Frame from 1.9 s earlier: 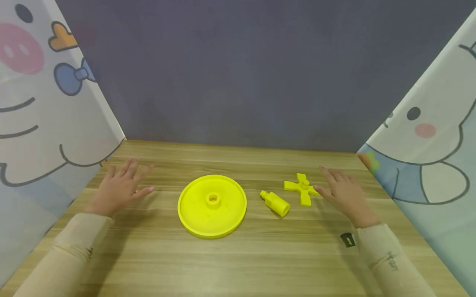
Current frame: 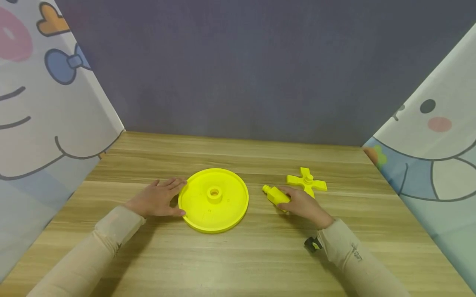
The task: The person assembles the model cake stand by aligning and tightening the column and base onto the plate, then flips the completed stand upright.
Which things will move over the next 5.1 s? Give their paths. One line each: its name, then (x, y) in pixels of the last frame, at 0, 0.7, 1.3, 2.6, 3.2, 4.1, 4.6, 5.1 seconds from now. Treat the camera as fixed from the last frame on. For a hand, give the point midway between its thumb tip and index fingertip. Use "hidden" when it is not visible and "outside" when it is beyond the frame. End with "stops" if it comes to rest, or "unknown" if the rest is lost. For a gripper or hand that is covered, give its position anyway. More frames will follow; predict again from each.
yellow threaded column: (277, 197) (275, 194) (269, 191) (244, 185) (236, 186) (231, 179) (229, 182) (228, 182)
right hand: (279, 199) (278, 198) (274, 194) (248, 188) (239, 188) (233, 180) (230, 180) (227, 180)

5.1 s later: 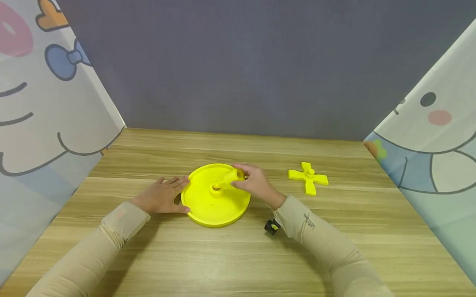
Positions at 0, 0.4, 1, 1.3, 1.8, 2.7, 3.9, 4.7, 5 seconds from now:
yellow threaded column: (231, 177) (229, 178) (225, 179) (223, 178) (219, 178) stops
right hand: (229, 176) (227, 176) (222, 176) (217, 176) (210, 174) (207, 175) (212, 172) (215, 168) (214, 174)

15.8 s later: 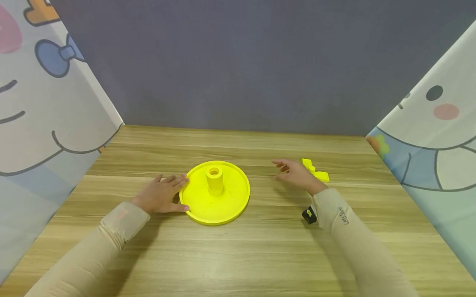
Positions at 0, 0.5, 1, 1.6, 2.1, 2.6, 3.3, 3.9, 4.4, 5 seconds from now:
yellow cross-shaped base: (311, 172) (311, 172) (311, 172) (308, 174) (308, 174) (308, 172) (304, 172) (292, 174) (279, 163) (261, 157)
right hand: (274, 170) (304, 167) (320, 165) (318, 176) (319, 178) (318, 176) (316, 175) (303, 176) (290, 167) (270, 164)

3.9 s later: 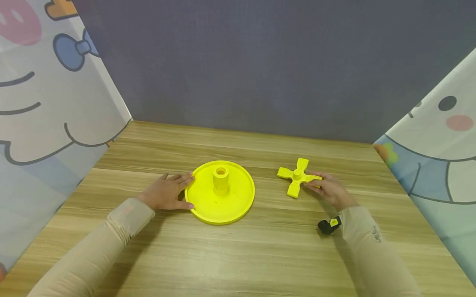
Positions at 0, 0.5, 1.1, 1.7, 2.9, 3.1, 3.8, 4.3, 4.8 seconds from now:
yellow cross-shaped base: (298, 177) (285, 165) (267, 158) (242, 152) (220, 161) (219, 162) (220, 168) stops
right hand: (308, 179) (295, 170) (276, 166) (250, 160) (231, 172) (228, 174) (228, 182) (235, 175) (231, 161)

